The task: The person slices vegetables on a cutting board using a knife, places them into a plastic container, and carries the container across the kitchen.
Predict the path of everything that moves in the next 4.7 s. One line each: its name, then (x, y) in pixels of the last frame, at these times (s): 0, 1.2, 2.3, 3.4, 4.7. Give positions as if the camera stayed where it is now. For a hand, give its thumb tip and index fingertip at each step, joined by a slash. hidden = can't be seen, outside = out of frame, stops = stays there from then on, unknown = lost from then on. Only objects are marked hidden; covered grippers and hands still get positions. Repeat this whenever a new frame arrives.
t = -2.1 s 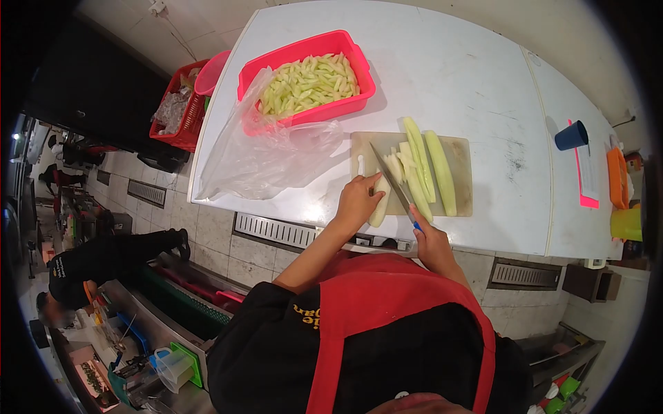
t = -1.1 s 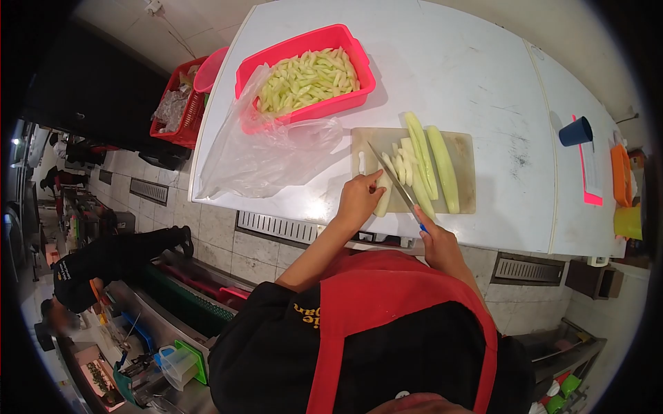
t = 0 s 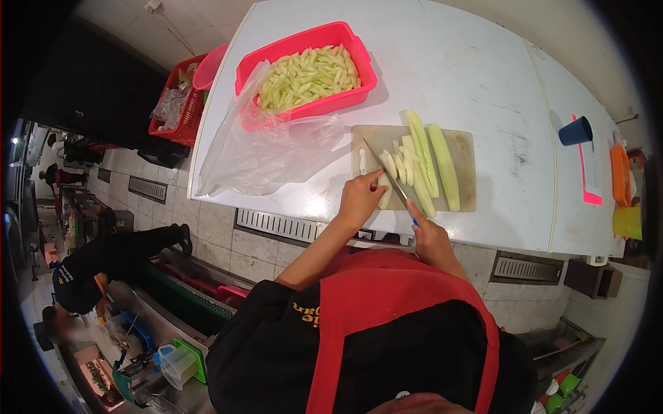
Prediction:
blue-handled kitchen knife: (393, 181) (394, 185) (391, 184) (384, 179) (383, 191)
left hand: (385, 189)/(381, 169) (384, 190)/(381, 173) (385, 186)/(379, 178) (382, 188)/(373, 172) (359, 165)/(360, 156)

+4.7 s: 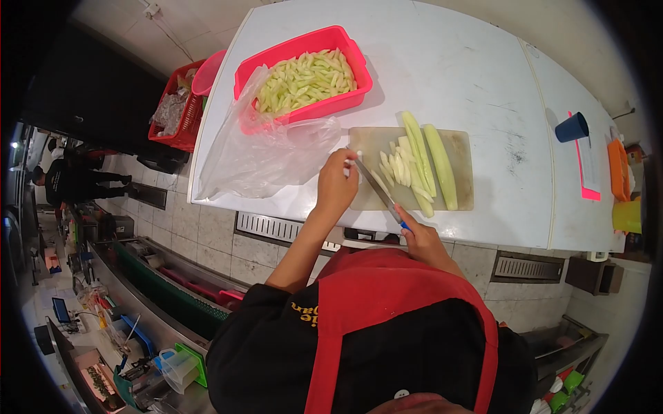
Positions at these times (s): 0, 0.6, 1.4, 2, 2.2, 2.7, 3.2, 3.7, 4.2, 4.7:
blue-handled kitchen knife: (380, 191) (403, 192) (400, 188) (394, 180) (391, 182) (387, 179) (392, 182) (388, 171) (390, 185) (389, 175)
long peeled cucumber half: (420, 152) (424, 152) (355, 200) (370, 204) (379, 203) (379, 204) (375, 206) stops
left hand: (357, 166)/(357, 157) (424, 114)/(417, 105) (379, 149)/(367, 135) (374, 181)/(367, 161) (376, 181)/(369, 158) (377, 183)/(370, 156) (378, 187)/(372, 159) (377, 187)/(373, 159) (377, 187)/(373, 163) (374, 190)/(371, 166)
right hand: (405, 231)/(399, 204) (416, 233)/(416, 206) (422, 229)/(417, 202) (415, 231)/(412, 200) (412, 233)/(411, 202) (408, 228)/(405, 198) (414, 232)/(411, 201) (411, 218)/(407, 188) (412, 236)/(410, 205) (409, 223)/(407, 194)

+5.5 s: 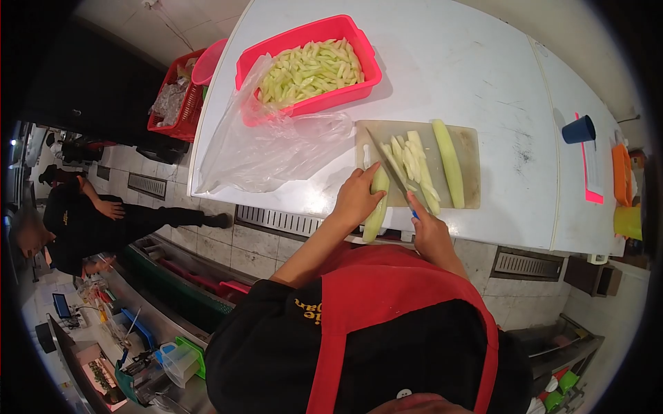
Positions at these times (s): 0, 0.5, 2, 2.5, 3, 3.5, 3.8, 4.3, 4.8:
blue-handled kitchen knife: (393, 173) (393, 180) (392, 179) (389, 173) (390, 179) (388, 174) (400, 193) (413, 206) (426, 187)
long peeled cucumber half: (377, 205) (374, 205) (373, 201) (374, 201) (374, 199) (382, 187) (383, 186) (384, 183) (393, 212)
left hand: (382, 194)/(377, 164) (384, 188)/(380, 164) (381, 186)/(379, 163) (381, 197)/(377, 170) (383, 192)/(379, 165) (382, 193)/(378, 164) (381, 192)/(377, 162) (377, 189)/(372, 161) (410, 175)/(415, 166)
right hand: (414, 222)/(412, 192) (417, 231)/(414, 201) (415, 227)/(411, 196) (409, 222)/(409, 192) (413, 229)/(410, 198) (410, 226)/(408, 196) (419, 243)/(418, 212) (432, 258)/(432, 228) (447, 234)/(438, 208)

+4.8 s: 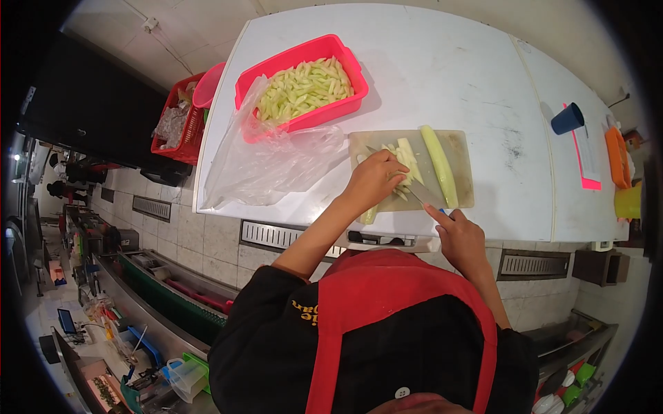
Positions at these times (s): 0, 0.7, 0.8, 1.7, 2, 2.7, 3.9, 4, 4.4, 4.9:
blue-handled kitchen knife: (416, 187) (433, 207) (426, 211) (397, 209) stops
long peeled cucumber half: (369, 212) (369, 212) (369, 212) (371, 182) stops
left hand: (400, 177)/(404, 169) (375, 156)/(378, 151) (365, 169)/(366, 160) (375, 194)/(370, 177) (372, 197)/(369, 178) (372, 204)/(369, 180) (375, 197)/(370, 179) (375, 197)/(370, 179) (377, 193)/(370, 177) (376, 199)/(370, 179)
right hand: (441, 231)/(429, 206) (459, 255)/(452, 227) (444, 254)/(440, 225) (422, 252)/(415, 224) (419, 249)/(416, 219) (421, 250)/(416, 220) (426, 255)/(418, 225) (424, 254)/(417, 224) stops

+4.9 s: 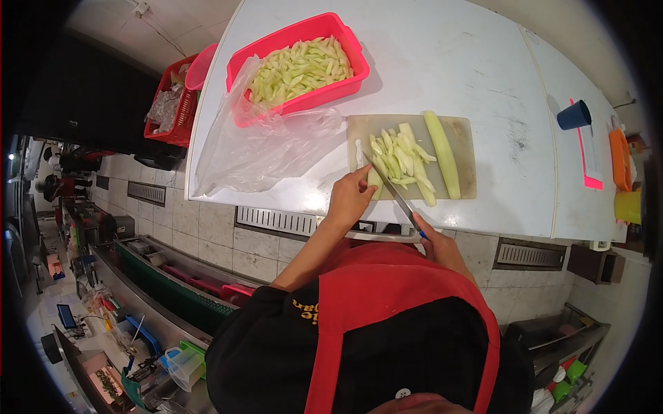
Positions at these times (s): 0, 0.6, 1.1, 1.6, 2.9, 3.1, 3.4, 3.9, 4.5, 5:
blue-handled kitchen knife: (396, 195) (394, 194) (400, 197) (395, 192) (388, 200) (386, 197) (382, 186) (384, 197) (403, 196) (399, 188)
left hand: (375, 187)/(369, 166) (377, 185)/(370, 166) (377, 187)/(371, 171) (377, 191)/(369, 172) (372, 185)/(364, 174) (373, 185)/(364, 172) (372, 185)/(365, 172) (342, 187)/(342, 180) (413, 138)/(413, 130) (416, 131)/(411, 125)
right hand: (422, 243)/(418, 212) (423, 242)/(418, 212) (431, 243)/(423, 215) (427, 236)/(419, 209) (416, 253)/(411, 223) (411, 247)/(405, 218) (404, 235)/(401, 207) (413, 238)/(406, 211) (425, 229)/(417, 201) (428, 226)/(418, 198)

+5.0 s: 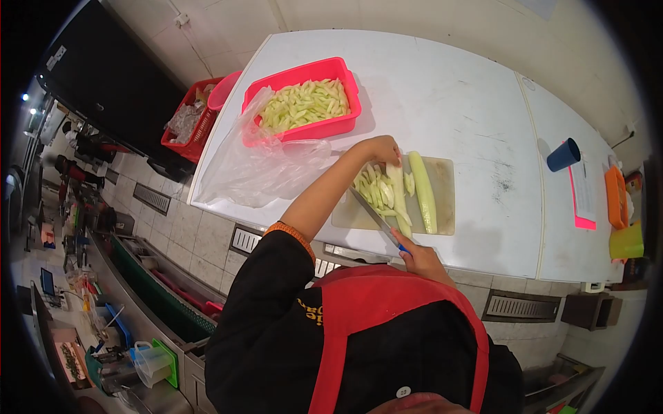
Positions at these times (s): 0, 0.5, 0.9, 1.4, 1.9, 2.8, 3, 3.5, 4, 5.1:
blue-handled kitchen knife: (376, 217) (380, 218) (389, 217) (388, 215) (371, 236) (371, 215) (377, 218) (401, 212) (414, 224) (375, 226)
long pale peeled cucumber half: (399, 194) (405, 165) (396, 170) (392, 175) (315, 182) (360, 218) (359, 219) (363, 223) stops
left hand: (399, 167)/(396, 163) (401, 135)/(399, 129) (388, 143)/(385, 136) (372, 148)/(378, 148) (276, 145)/(279, 138) (350, 208)/(346, 190) (361, 236)/(366, 225) (362, 178)/(362, 170) (395, 197)/(395, 194) (353, 212)/(348, 188)
right hand: (402, 255)/(394, 227) (406, 257)/(398, 230) (412, 255)/(406, 228) (414, 253)/(407, 228) (402, 267)/(389, 240) (397, 262)/(392, 234) (402, 263)/(396, 235) (422, 263)/(417, 237) (430, 268)/(426, 245) (394, 272)/(387, 242)

